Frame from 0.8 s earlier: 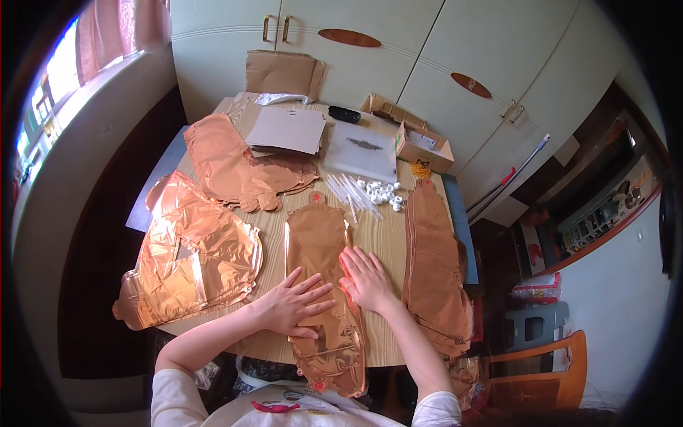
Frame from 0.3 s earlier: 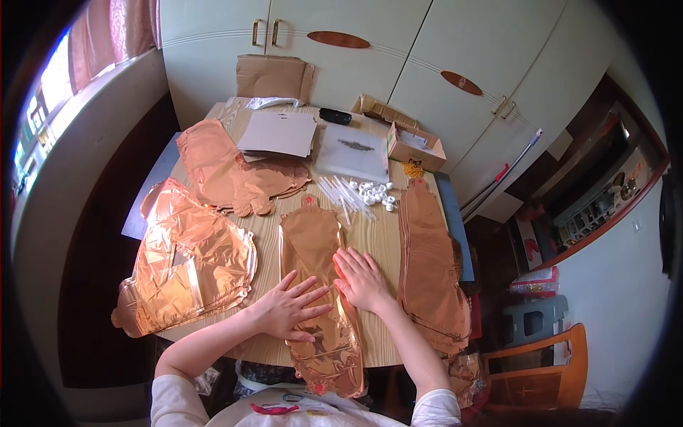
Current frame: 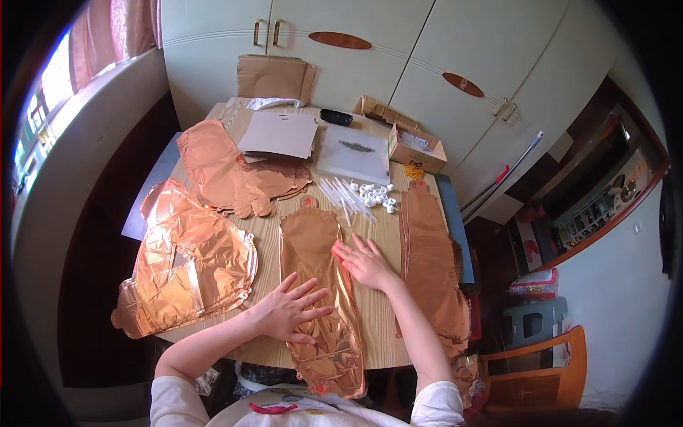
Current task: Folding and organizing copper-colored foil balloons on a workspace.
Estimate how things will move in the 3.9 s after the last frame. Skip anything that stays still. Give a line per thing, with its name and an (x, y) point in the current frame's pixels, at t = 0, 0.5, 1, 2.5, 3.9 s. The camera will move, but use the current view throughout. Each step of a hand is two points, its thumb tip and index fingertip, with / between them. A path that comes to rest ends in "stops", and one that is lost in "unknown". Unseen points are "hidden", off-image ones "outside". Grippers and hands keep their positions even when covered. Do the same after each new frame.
white cardboard sheet: (277, 135) (277, 135) (277, 135) (277, 135) (315, 173)
right hand: (341, 263)/(333, 246) (338, 244)/(332, 227) (342, 293)/(340, 257) (355, 342)/(348, 281) (368, 288)/(372, 264)

